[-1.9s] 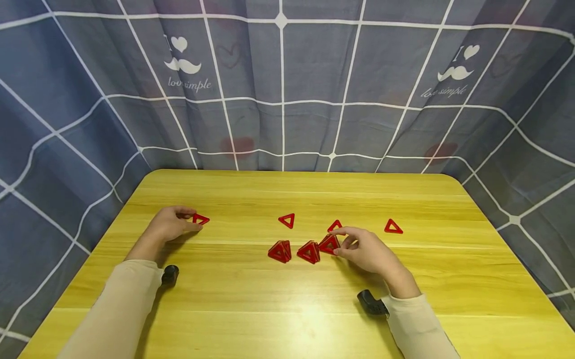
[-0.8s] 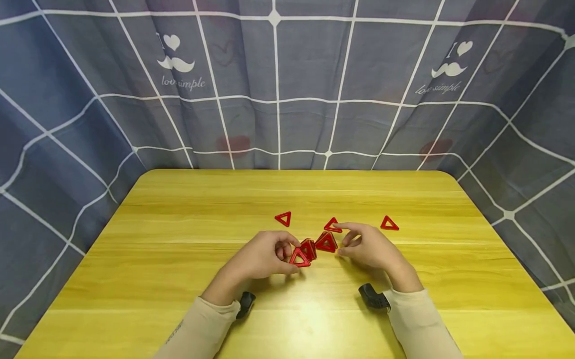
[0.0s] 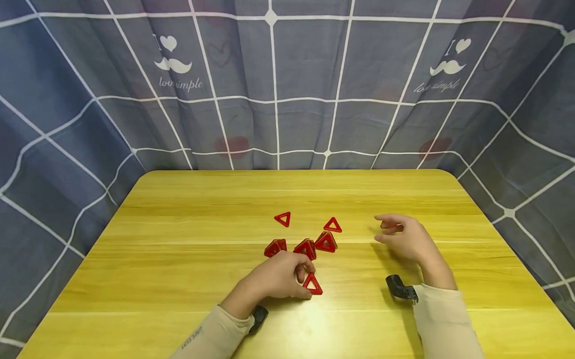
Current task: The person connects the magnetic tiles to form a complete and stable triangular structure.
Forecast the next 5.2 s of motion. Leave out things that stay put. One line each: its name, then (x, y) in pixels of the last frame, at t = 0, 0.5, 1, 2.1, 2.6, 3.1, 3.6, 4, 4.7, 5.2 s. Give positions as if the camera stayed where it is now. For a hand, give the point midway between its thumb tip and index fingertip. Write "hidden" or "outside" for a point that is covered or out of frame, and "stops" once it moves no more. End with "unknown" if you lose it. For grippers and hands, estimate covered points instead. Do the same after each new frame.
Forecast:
red triangular magnetic tile: (388, 223) (388, 223) (385, 227) (379, 231) (356, 251) (338, 267) (325, 274) (317, 276) stops
left hand: (309, 289) (306, 293) (306, 293) (305, 293) (305, 291) (307, 288) (307, 285) (306, 284) (300, 281) (280, 223)
right hand: (375, 229) (387, 226) (382, 228) (374, 234) (354, 250) (336, 268) (321, 277) (316, 279) (314, 284) (315, 285)

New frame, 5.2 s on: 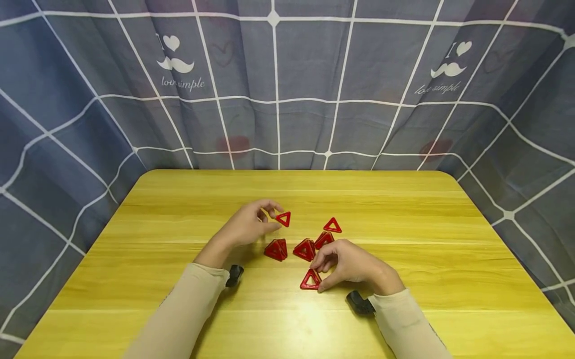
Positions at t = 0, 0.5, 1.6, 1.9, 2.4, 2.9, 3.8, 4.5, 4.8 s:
red triangular magnetic tile: (284, 218) (283, 218) (276, 218) (276, 211) (293, 228) (299, 266) (302, 273) stops
left hand: (280, 223) (283, 218) (274, 223) (279, 217) (296, 232) (301, 272) (303, 283) stops

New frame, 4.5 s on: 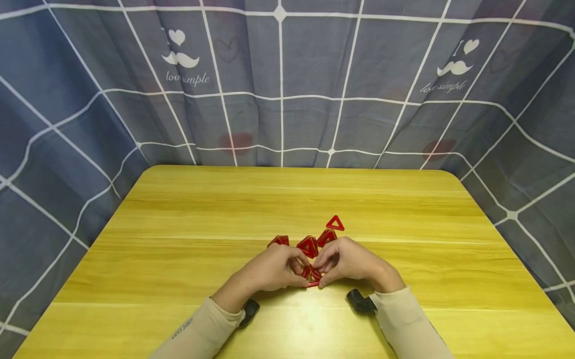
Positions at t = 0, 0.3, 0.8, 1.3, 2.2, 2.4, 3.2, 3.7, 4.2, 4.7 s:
red triangular magnetic tile: (335, 223) (335, 223) (335, 223) (335, 223) (335, 222) (336, 223) (355, 233) (342, 264) (329, 276) hidden
right hand: (315, 282) (315, 281) (340, 258) (344, 229) (333, 226) (333, 226) (351, 240) (339, 271) (325, 283) unknown

